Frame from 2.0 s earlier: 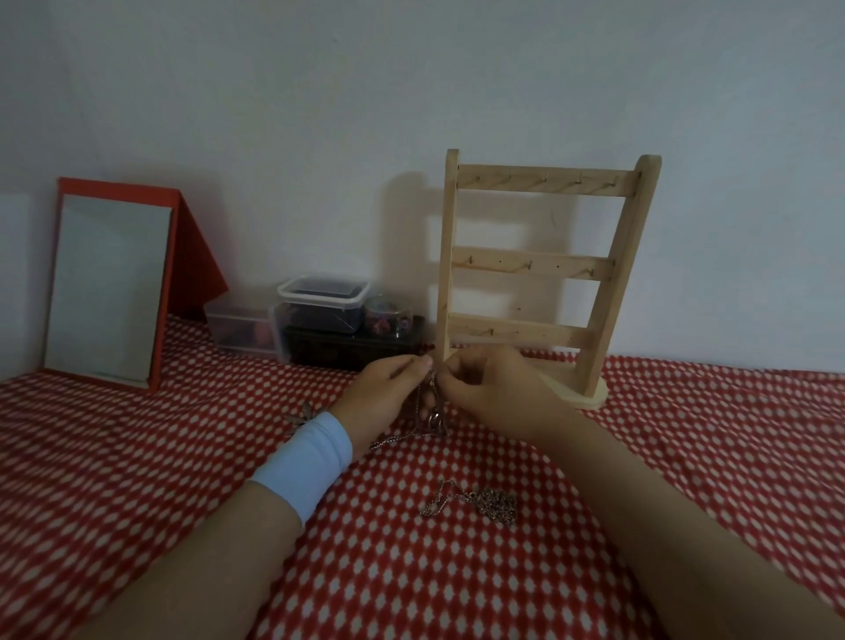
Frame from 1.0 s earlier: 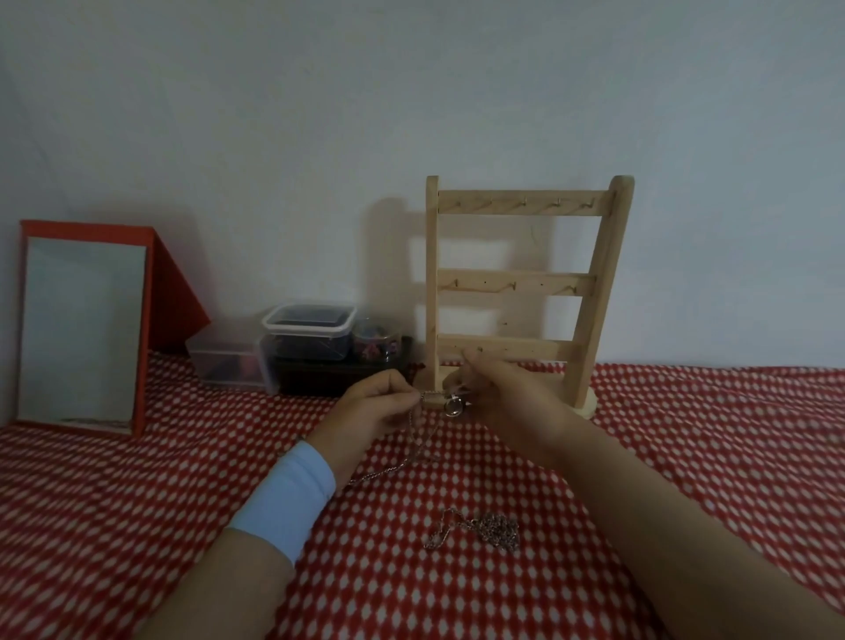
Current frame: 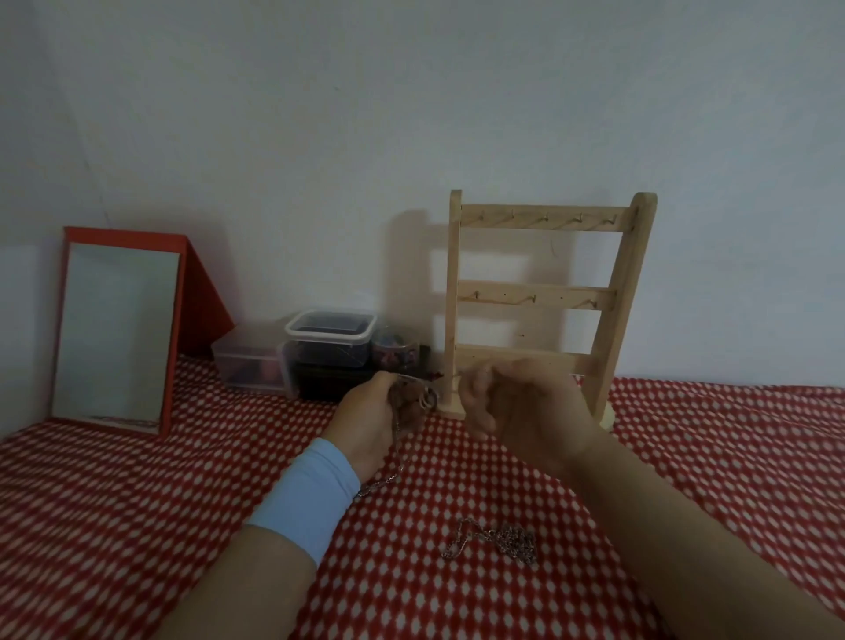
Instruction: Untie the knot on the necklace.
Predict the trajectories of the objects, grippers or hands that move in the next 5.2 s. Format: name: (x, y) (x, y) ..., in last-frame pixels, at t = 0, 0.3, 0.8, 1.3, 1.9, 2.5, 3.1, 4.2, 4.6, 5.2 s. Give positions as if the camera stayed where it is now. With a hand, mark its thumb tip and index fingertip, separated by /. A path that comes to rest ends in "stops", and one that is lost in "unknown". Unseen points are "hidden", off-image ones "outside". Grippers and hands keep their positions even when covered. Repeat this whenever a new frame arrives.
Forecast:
thin silver necklace with ring pendant: (426, 395) (429, 397) (442, 398) (441, 377) (515, 420) (457, 470) (440, 438) (450, 406) (450, 410) (462, 412)
silver necklace with leaf pendant: (391, 472) (395, 462) (400, 470) (385, 466) (367, 494) (372, 498) (384, 491) (396, 476) (394, 479) (399, 472)
left hand: (408, 376)/(425, 384) (397, 352)/(417, 353) (406, 346)/(425, 352) (407, 372)/(418, 386) (395, 454)/(388, 474) (431, 471)/(425, 480) (426, 423)/(431, 430) (445, 404)/(451, 394) (445, 414)/(444, 398) (443, 405)/(449, 399)
right hand: (486, 367)/(478, 401) (467, 420)/(438, 435) (442, 407)/(453, 427) (533, 326)/(510, 337) (517, 341)/(522, 371) (491, 436)/(482, 425) (454, 427)/(454, 445) (453, 398)/(449, 401) (453, 398)/(447, 411) (472, 377)/(460, 404)

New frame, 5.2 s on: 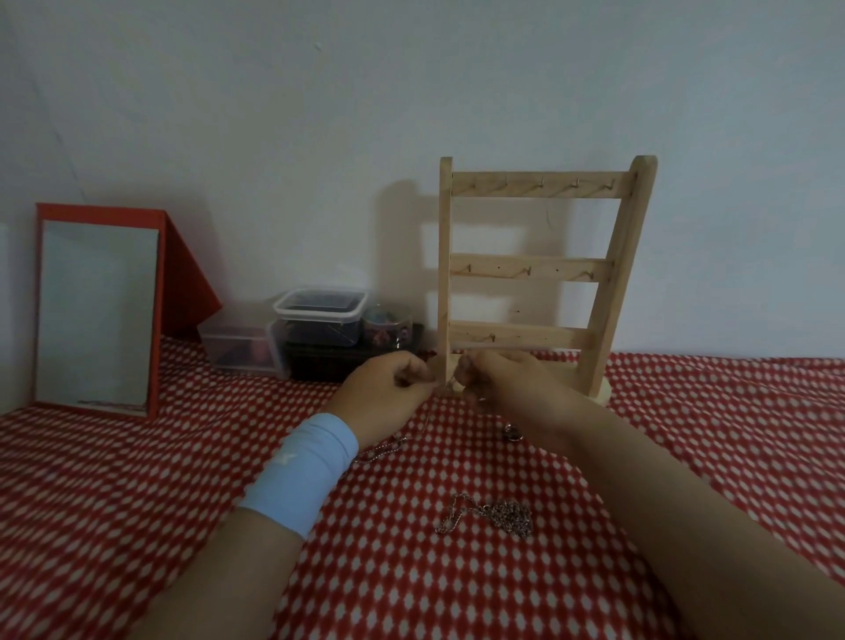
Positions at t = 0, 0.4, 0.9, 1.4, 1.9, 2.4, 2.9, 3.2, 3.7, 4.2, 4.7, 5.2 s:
thin silver necklace with ring pendant: (456, 388) (470, 389) (507, 406) (494, 351) (475, 356) (485, 320) (482, 442) (476, 434) (471, 394) (473, 391) (465, 379) (450, 349)
silver necklace with leaf pendant: (388, 447) (410, 444) (455, 456) (412, 466) (412, 466) (412, 466) (402, 463) (409, 457) (369, 457) (379, 450) (410, 453) (406, 447)
left hand: (436, 382)/(442, 375) (466, 383)/(472, 386) (441, 359)/(439, 376) (420, 338)/(422, 349) (401, 333)/(399, 361) (462, 275)/(490, 281) (471, 455)/(463, 449) (459, 423)/(454, 440) (434, 393)/(433, 404) (432, 408)/(438, 409) (460, 372)/(472, 379) (442, 335)/(453, 351)
right hand: (465, 352)/(453, 380) (464, 357)/(469, 387) (493, 343)/(512, 372) (521, 349)/(529, 370) (514, 401)/(525, 395) (485, 328)/(470, 370) (520, 407)/(536, 404) (483, 444)/(478, 435) (477, 383)/(479, 398) (485, 377)/(479, 392) (484, 366)/(483, 374) (482, 359)/(472, 383)

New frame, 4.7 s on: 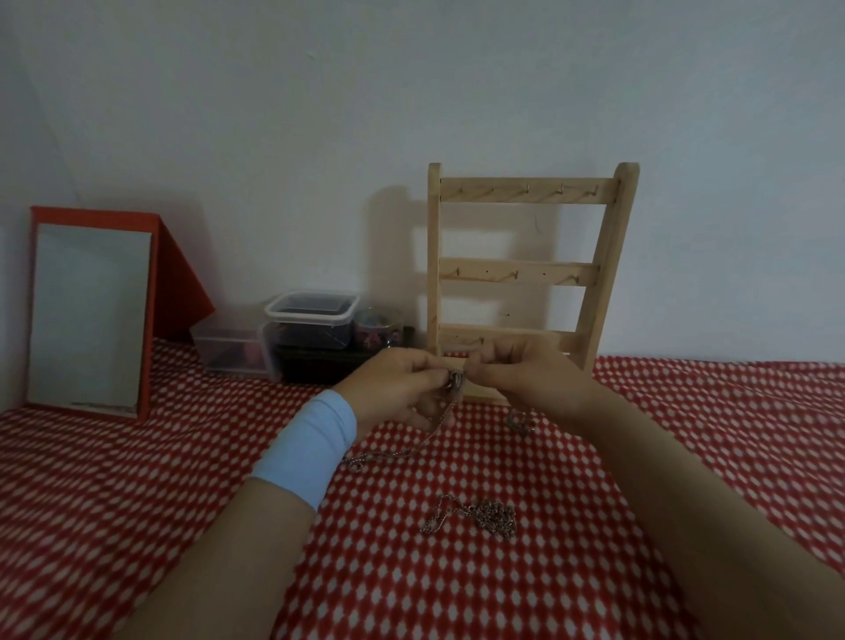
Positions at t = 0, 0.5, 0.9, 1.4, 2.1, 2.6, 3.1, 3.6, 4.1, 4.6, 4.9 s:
thin silver necklace with ring pendant: (453, 381) (438, 352) (442, 348) (424, 333) (425, 341) (359, 330) (382, 374) (352, 400) (414, 412) (429, 412) (435, 402)
silver necklace with leaf pendant: (396, 454) (391, 448) (396, 450) (402, 447) (406, 452) (407, 451) (399, 447) (409, 468) (434, 460) stops
left hand: (447, 374)/(460, 381) (430, 338)/(441, 354) (435, 325)/(439, 339) (406, 316)/(426, 322) (417, 322)/(442, 328) (353, 287)/(352, 280) (403, 386)/(393, 393) (356, 372)/(358, 403) (419, 367)/(428, 390) (448, 372)/(456, 345) (444, 359)/(447, 372)
right hand: (471, 368)/(470, 376) (469, 361)/(460, 385) (449, 379)/(442, 350) (456, 357)/(437, 375) (448, 354)/(441, 363) (466, 374)/(463, 394) (471, 372)/(473, 390) (475, 377)/(462, 394) (441, 375)/(436, 395) (440, 344)/(445, 369) (438, 324)/(456, 364)

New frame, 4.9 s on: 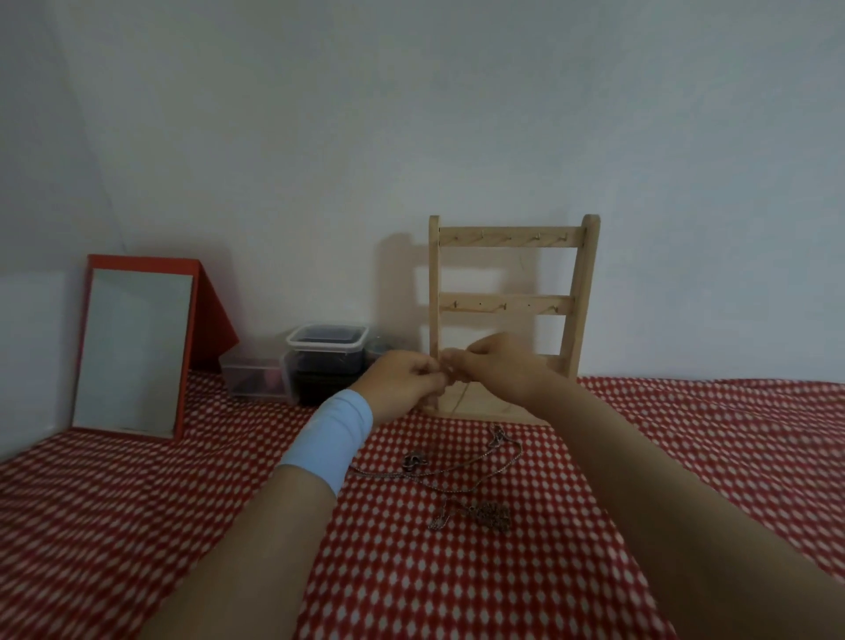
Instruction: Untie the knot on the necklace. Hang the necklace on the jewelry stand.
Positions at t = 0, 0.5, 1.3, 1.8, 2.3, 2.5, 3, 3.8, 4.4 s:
thin silver necklace with ring pendant: (438, 416) (439, 362) (538, 357) (579, 321) (584, 266) (585, 269) (574, 290) stops
left hand: (445, 378)/(448, 390) (388, 297)/(404, 296) (536, 301)/(545, 266) (533, 278)/(543, 274) (525, 219)/(532, 236) (527, 231)/(534, 249) (552, 303)/(545, 320) (546, 303)/(540, 335) (551, 287)/(556, 325)
right hand: (440, 348)/(455, 383) (507, 324)/(513, 344) (516, 276)/(522, 255) (581, 250)/(606, 268) (591, 221)/(583, 242) (589, 239)/(587, 251) (567, 318)/(568, 328) (557, 326)/(564, 357) (566, 291)/(559, 306)

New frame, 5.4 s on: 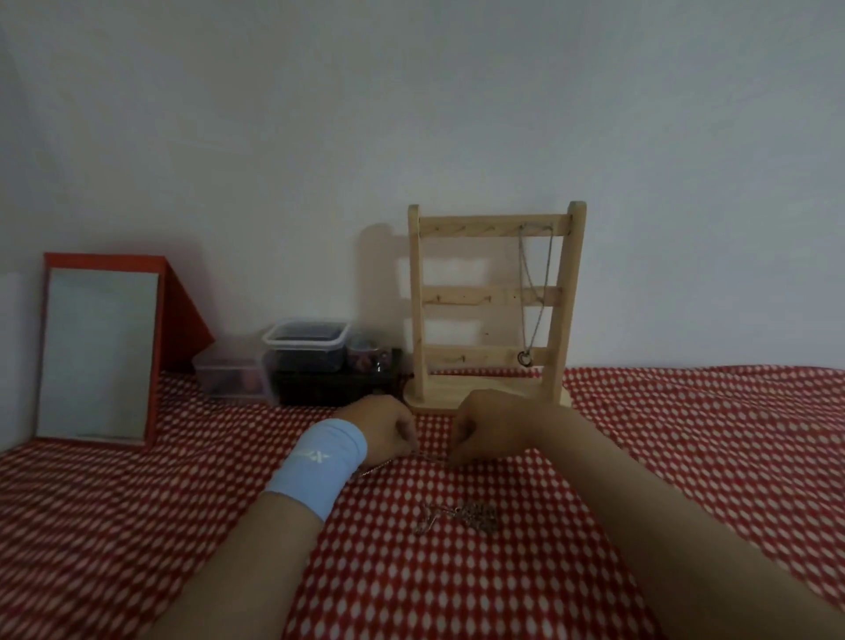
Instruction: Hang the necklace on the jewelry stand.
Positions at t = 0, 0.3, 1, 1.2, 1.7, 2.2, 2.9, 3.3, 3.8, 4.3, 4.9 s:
silver necklace with leaf pendant: (403, 461) (419, 452) (389, 396) (388, 393) (374, 369) (369, 375) (433, 381) (465, 363) (509, 314) (525, 305) (508, 300)
left hand: (414, 446)/(419, 449) (421, 456)/(422, 447) (378, 378)/(365, 397) (377, 370)/(377, 389) (335, 293)/(322, 326) (308, 282)/(318, 284) (440, 272)/(430, 231) (475, 222)/(487, 224) (460, 210)/(445, 245) (464, 228)/(469, 241) (459, 235)/(464, 258)
right hand: (445, 454)/(454, 456) (439, 456)/(438, 451) (457, 388)/(482, 420) (464, 395)/(467, 416) (477, 384)/(480, 396) (471, 368)/(466, 392) (439, 275)/(429, 272) (464, 223)/(454, 210) (552, 223)/(593, 252) (546, 230)/(535, 243) (534, 234)/(530, 260)

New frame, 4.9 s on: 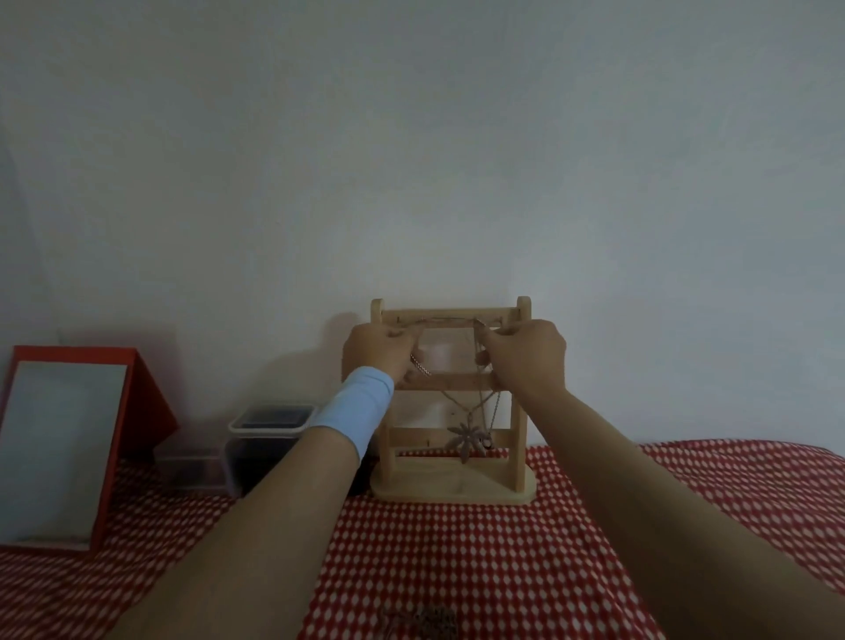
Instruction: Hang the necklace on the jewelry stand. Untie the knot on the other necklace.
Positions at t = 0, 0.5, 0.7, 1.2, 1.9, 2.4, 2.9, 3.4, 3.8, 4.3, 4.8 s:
chunky silver link chain necklace: (426, 620) (426, 620) (426, 620) (426, 620) (417, 625) (429, 513) (430, 525) (424, 505) (425, 500) (421, 498) (416, 512)
left hand: (417, 327)/(423, 349) (443, 380)/(437, 398) (448, 375)/(437, 401) (447, 370)/(438, 405) (424, 614)/(424, 596) (406, 499)/(413, 507) (415, 493)/(405, 509) (420, 481)/(419, 475) (419, 488)/(416, 473) (407, 492)/(416, 498) (417, 492)/(418, 492)
right hand: (485, 326)/(482, 350) (463, 379)/(460, 397) (461, 377)/(458, 399) (450, 397)/(464, 434) outside/(425, 618) (435, 533)/(430, 520) (418, 505)/(416, 518) (423, 509)/(417, 500) (420, 477)/(413, 490) (425, 497)/(428, 500) (422, 492)/(424, 497)

